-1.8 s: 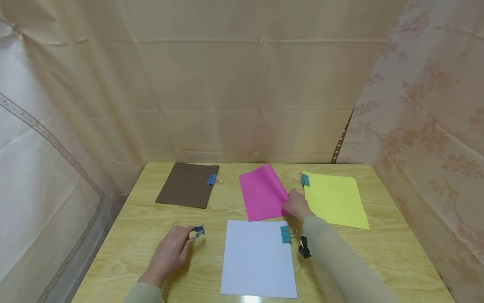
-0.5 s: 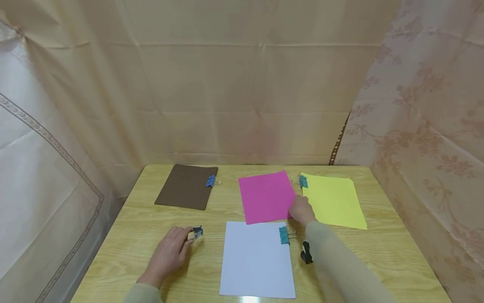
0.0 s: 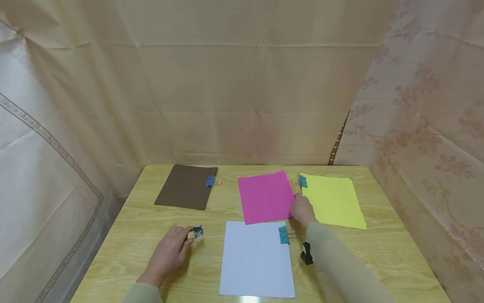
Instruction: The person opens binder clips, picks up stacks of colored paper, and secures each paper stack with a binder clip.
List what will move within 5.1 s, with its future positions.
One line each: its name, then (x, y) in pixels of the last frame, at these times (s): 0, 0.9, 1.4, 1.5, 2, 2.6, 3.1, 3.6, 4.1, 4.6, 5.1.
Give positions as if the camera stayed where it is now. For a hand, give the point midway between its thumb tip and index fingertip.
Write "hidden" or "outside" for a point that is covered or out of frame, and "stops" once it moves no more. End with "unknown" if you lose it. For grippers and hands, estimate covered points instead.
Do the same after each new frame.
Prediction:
pink paper stack: (266, 197) (266, 194) (266, 190) (266, 189) (265, 186) (264, 183) (261, 184) (256, 187) (253, 195) (251, 198) (250, 201)
blue binder clip: (197, 231) (198, 230) (200, 229) (200, 228) (203, 224) (205, 220) (207, 214) (208, 206) (210, 203) stops
left hand: (193, 234) (194, 233) (195, 232) (196, 231) (199, 228) (202, 222) (203, 216) (204, 207) (205, 204) (208, 204) (209, 205)
right hand: (295, 202) (293, 200) (294, 196) (295, 195) (295, 193) (294, 193) (291, 192) (288, 194) (284, 196) (283, 197) (283, 200)

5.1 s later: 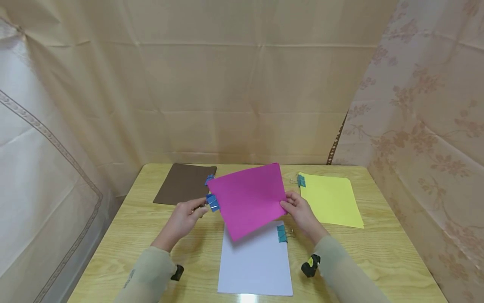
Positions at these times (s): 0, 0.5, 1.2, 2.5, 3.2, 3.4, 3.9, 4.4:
pink paper stack: (249, 200) (247, 204) (247, 204) (254, 191) (260, 185) (262, 185) (265, 185) (265, 187)
blue binder clip: (213, 203) (214, 201) (214, 199) (224, 180) (233, 174) (235, 174) (240, 177) (241, 177)
left hand: (208, 203) (209, 201) (211, 199) (208, 202) (210, 213) (210, 215) (211, 221) (212, 226)
right hand: (281, 199) (279, 202) (279, 203) (286, 199) (289, 197) stops

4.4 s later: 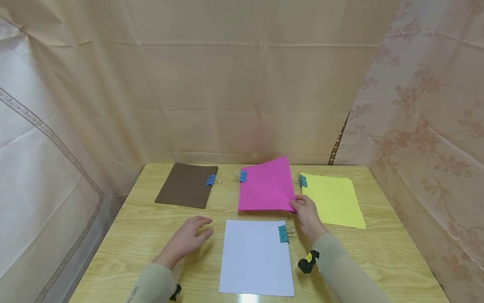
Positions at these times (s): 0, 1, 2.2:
left hand: (213, 226) (216, 232) (218, 235)

